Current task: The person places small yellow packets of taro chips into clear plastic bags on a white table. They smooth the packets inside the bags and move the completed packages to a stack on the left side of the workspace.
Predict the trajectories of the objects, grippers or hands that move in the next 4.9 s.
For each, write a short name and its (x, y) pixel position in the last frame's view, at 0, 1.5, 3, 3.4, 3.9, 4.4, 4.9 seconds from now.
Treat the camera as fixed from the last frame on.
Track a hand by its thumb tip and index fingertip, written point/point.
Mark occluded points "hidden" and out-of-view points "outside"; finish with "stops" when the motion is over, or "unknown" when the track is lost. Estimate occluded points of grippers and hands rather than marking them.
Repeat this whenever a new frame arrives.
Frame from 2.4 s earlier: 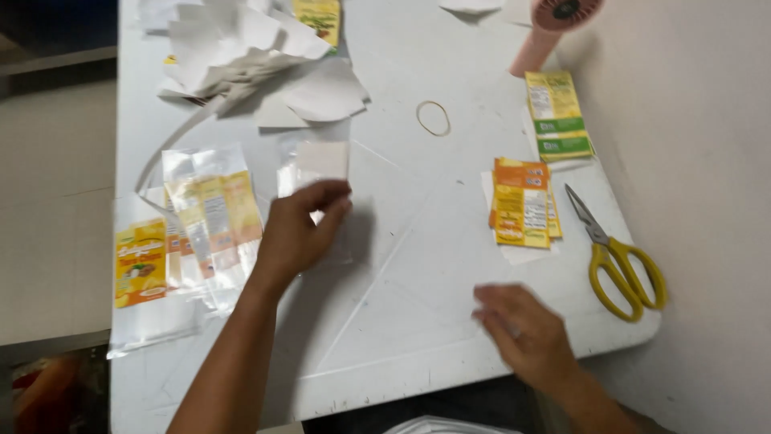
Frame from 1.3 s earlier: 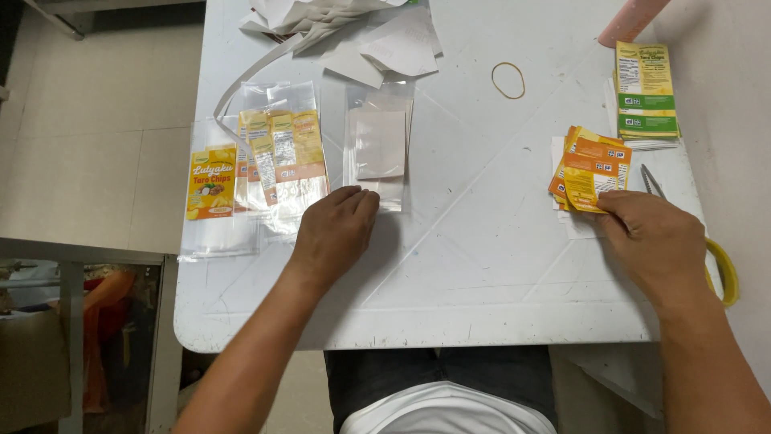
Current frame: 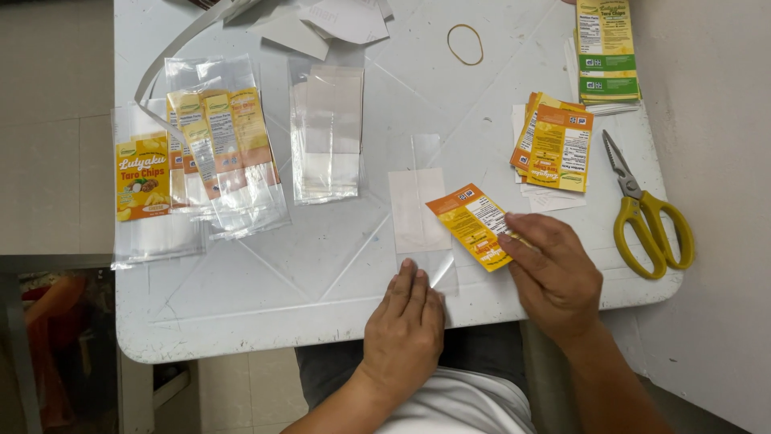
yellow and orange taro chips label: (477, 227) (410, 271) (414, 260) (412, 256) (409, 258) (412, 254) (417, 248)
left hand: (438, 296)/(432, 289) (445, 265)/(420, 271) (447, 255)/(421, 263) (446, 255)/(419, 264) (441, 257)/(417, 267) (440, 253)/(418, 263) (447, 251)/(424, 261)
right hand: (510, 249)/(503, 236) (460, 269)/(472, 253) (466, 262)/(481, 244) (463, 260)/(484, 241) (460, 262)/(479, 246) (460, 258)/(476, 247) (466, 257)/(484, 245)

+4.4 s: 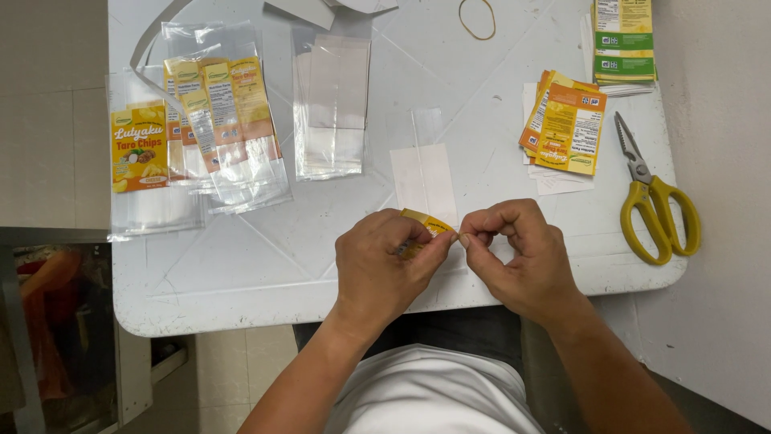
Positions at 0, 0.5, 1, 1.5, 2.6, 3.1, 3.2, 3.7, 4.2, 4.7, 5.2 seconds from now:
yellow and orange taro chips label: (420, 233) (426, 227) (432, 205) (430, 200) (423, 210) (430, 209) (431, 208) (423, 210) (430, 208) (450, 241) (439, 247)
left hand: (448, 234)/(425, 243) (456, 231)/(431, 241) (460, 238)/(468, 236) (450, 234)/(457, 239) (452, 240)/(454, 247) (453, 242)/(457, 251) (452, 242)/(456, 252) (454, 239)/(459, 246) (451, 242)/(455, 252) (441, 252)/(446, 255) (431, 234)/(402, 195)
right hand: (468, 240)/(485, 228) (474, 238)/(493, 226) (478, 230)/(503, 221) (474, 234)/(494, 230) (473, 241)/(492, 238) (473, 241)/(498, 237) (474, 241)/(498, 237) (476, 235)/(498, 231) (478, 242)/(495, 244) (489, 217)/(502, 209) (451, 254)/(434, 244)

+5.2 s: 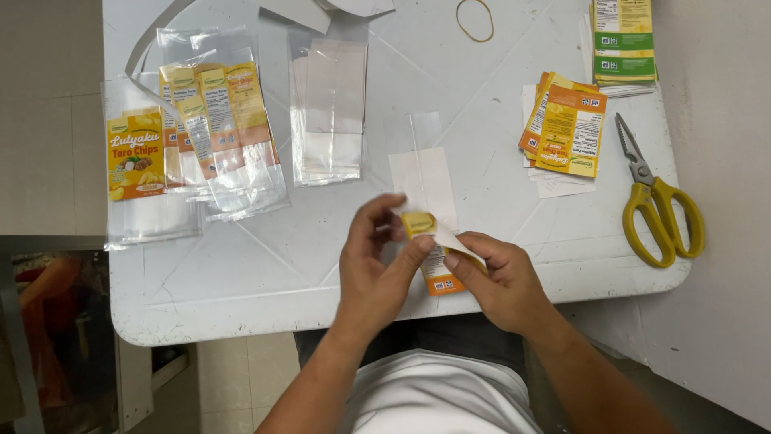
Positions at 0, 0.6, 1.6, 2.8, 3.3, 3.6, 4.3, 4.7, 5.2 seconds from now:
yellow and orange taro chips label: (438, 253) (419, 199) (424, 193) (424, 195) (425, 193) (426, 171) (421, 192) (423, 202) (428, 219)
clear plastic bag: (423, 193) (423, 193) (423, 193) (423, 193) (423, 193) (423, 193) (416, 200) (420, 211) (428, 229)
white label backing paper: hidden hidden hidden hidden hidden (405, 174) (348, 282) (344, 237) outside
left hand: (430, 240)/(400, 200) (409, 198)/(387, 150) (422, 196)/(412, 171) (419, 198)/(409, 172) (379, 193)/(382, 151) (412, 178)/(371, 123) (327, 294)/(295, 289) (313, 249)/(314, 238) outside
right hand: (450, 259)/(433, 250) (442, 207)/(443, 206) (447, 205)/(461, 206) (432, 147)/(457, 142) (439, 152)/(431, 151) (437, 156)/(429, 149) (400, 235)/(391, 191) (400, 281)/(395, 240) (394, 334)/(398, 255)

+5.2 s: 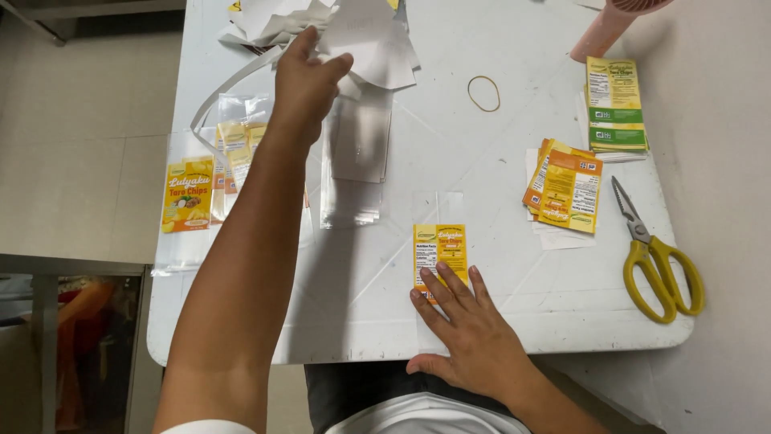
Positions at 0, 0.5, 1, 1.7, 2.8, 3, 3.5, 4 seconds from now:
yellow and orange taro chips label: (440, 262) (428, 271) (378, 263) (261, 154) stops
clear plastic bag: (440, 270) (429, 276) (378, 268) (262, 162) stops
white label backing paper: (361, 39) (370, 61) stops
yellow and orange taro chips label: (570, 190) (570, 190) (570, 190) (570, 190) (582, 189) (596, 189) (537, 224) (438, 283)
clear plastic bag: (359, 154) (359, 154) (359, 154) (359, 154) (434, 235) stops
left hand: (348, 56)/(311, 28) (348, 238)/(352, 225) (365, 282)/(387, 278) (309, 188)/(299, 161) (441, 301)/(441, 297) (457, 319)/(446, 312) (454, 325)/(441, 316) (431, 286)/(427, 281)
right hand: (405, 369)/(412, 292) (417, 352)/(415, 313) (386, 336)/(383, 304) (439, 296)/(442, 269) (586, 204)/(605, 194) (602, 205)/(619, 212) (549, 242)/(562, 244) (469, 288)/(469, 271)

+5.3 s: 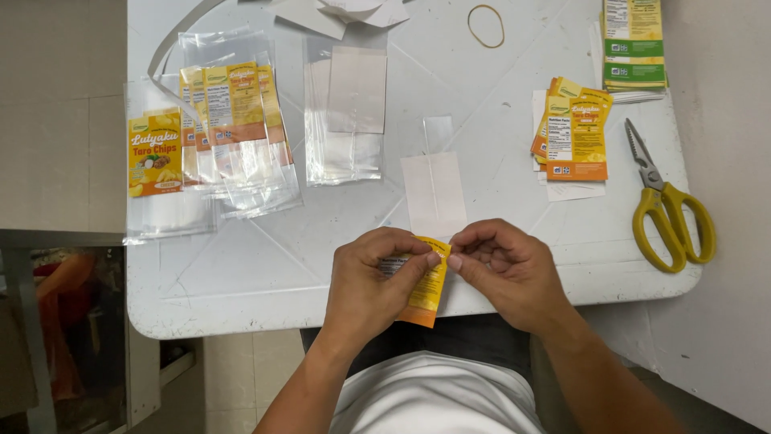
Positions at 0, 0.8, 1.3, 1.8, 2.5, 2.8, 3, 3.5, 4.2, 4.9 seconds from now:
yellow and orange taro chips label: (418, 280) (416, 285) (416, 284) (418, 282) (423, 277) (427, 265) (428, 263) (431, 255) (434, 253) (447, 213)
left hand: (433, 258)/(432, 252) (444, 260)/(431, 265) (445, 260)/(432, 267) (443, 257)/(431, 264) (447, 255)/(434, 266) (445, 251)/(434, 263) (449, 251)/(436, 262) (455, 250)/(441, 260) (459, 249)/(446, 256) (462, 247)/(471, 250)
right hand: (455, 261)/(456, 240) (461, 263)/(473, 245) (460, 264)/(474, 250) (460, 264)/(473, 254) (464, 259)/(477, 254) (463, 257)/(476, 251) (466, 256)/(479, 253) (472, 258)/(488, 243) (475, 255)/(491, 243) (481, 242)/(500, 237)

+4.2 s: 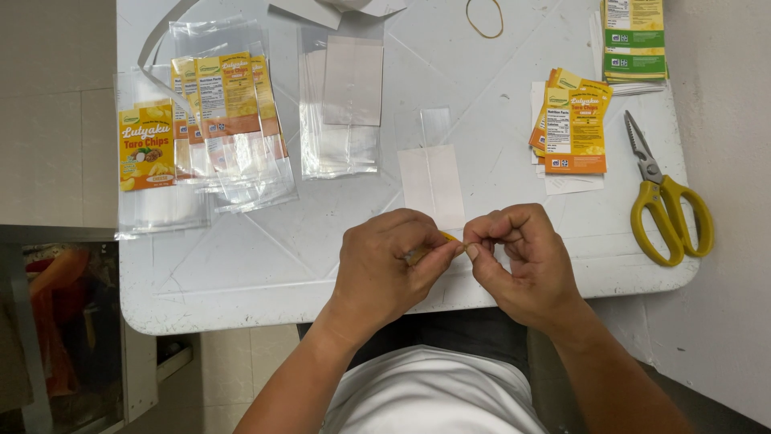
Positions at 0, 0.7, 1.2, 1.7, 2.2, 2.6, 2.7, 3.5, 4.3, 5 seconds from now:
yellow and orange taro chips label: (431, 247) (444, 206) (452, 207) (439, 230) (434, 244) (440, 247) (437, 234) (428, 183) stops
left hand: (456, 243)/(443, 250) (459, 241)/(468, 243) (454, 242)/(458, 252) (419, 242)/(425, 246) (419, 237)/(424, 243) (447, 231)/(437, 220) (441, 217)/(431, 210) (423, 186)/(415, 165) (427, 208)/(420, 177) (426, 207)/(420, 175)
right hand: (473, 249)/(489, 237) (478, 236)/(497, 231) (475, 241)/(492, 239) (482, 237)/(472, 213) (496, 268)/(424, 241) (455, 239)/(436, 243) (459, 231)/(441, 240) (450, 196)/(464, 199) (454, 198)/(471, 203) (453, 199)/(470, 204)

